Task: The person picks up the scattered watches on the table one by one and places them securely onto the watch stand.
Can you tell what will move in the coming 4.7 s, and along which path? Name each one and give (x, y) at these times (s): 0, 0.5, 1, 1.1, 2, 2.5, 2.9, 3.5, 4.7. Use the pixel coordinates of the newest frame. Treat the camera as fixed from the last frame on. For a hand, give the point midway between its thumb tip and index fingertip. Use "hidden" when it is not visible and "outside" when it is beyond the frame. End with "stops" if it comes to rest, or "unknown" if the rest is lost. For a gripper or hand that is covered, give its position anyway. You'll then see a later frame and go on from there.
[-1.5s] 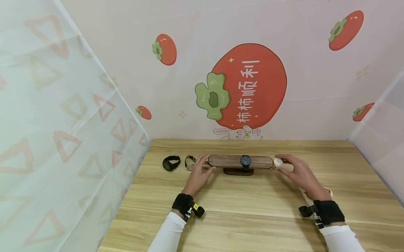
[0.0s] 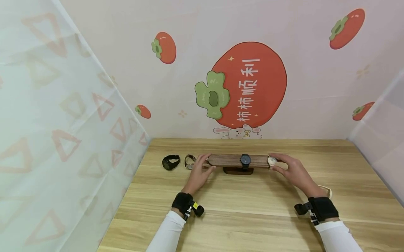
cream wristwatch: (272, 162) (271, 162) (270, 162) (269, 162) (267, 162) (265, 161) (264, 161) (263, 161) (259, 161)
right hand: (268, 162) (267, 162) (266, 162) (265, 162) (263, 162) (261, 162) (260, 161) (259, 161) (256, 161)

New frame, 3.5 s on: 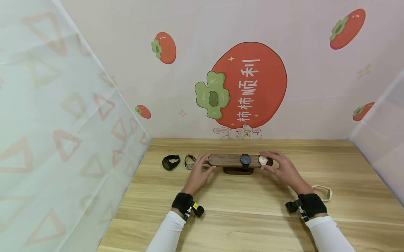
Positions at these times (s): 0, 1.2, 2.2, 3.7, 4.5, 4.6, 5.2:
cream wristwatch: (263, 161) (259, 161) (256, 161) stops
left hand: (211, 160) (211, 160) (211, 160) (210, 160) (208, 167) (209, 169) (214, 177)
right hand: (259, 161) (256, 162) (252, 161) (251, 162) (275, 166) (280, 168) (314, 182)

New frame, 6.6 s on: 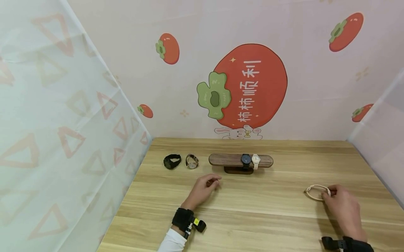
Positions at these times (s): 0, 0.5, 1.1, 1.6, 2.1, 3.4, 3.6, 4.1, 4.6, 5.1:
cream wristwatch: (318, 193) (315, 193) (299, 191) (283, 189) (271, 188) (248, 187) (247, 186) (247, 182) (247, 179) (245, 179)
left hand: (218, 181) (219, 181) (222, 181) (226, 181) (232, 180) (242, 181) (242, 181) (241, 179) (239, 178) (237, 178)
right hand: (325, 192) (318, 188) (296, 185) (278, 183) (266, 181) (243, 181) (242, 181) (244, 180) stops

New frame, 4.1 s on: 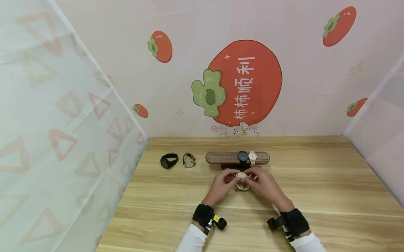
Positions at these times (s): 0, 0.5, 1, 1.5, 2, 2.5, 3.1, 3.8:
left hand: (238, 176) (236, 176) (234, 176) (235, 174) (238, 176) (239, 177) (239, 176) (223, 167)

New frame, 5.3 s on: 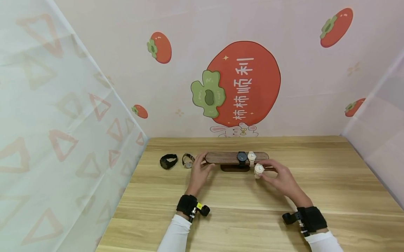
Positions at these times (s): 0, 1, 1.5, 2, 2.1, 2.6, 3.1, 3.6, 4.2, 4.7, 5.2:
cream wristwatch: (259, 170) (272, 166) (273, 162) (269, 160) (269, 159) (267, 158) (266, 158) (265, 158) (263, 157) stops
right hand: (257, 170) (270, 166) (271, 162) (268, 160) (267, 160) (266, 159) (264, 158) (263, 158) (261, 157) stops

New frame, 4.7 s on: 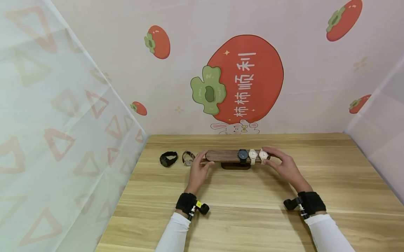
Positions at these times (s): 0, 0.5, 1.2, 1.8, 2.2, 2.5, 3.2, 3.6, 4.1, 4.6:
silver-faced watch with dark strap: (187, 159) (187, 159) (187, 159) (187, 159) (187, 159) (189, 159) (191, 162) (194, 164) (202, 168) (212, 172)
left hand: (208, 156) (209, 156) (208, 156) (198, 158) (191, 159) (189, 161) (190, 164) (193, 166) (201, 170) (211, 173)
right hand: (260, 155) (260, 155) (260, 155) (261, 156) (256, 171) (253, 175) (252, 179) (250, 180) (247, 181) (246, 182)

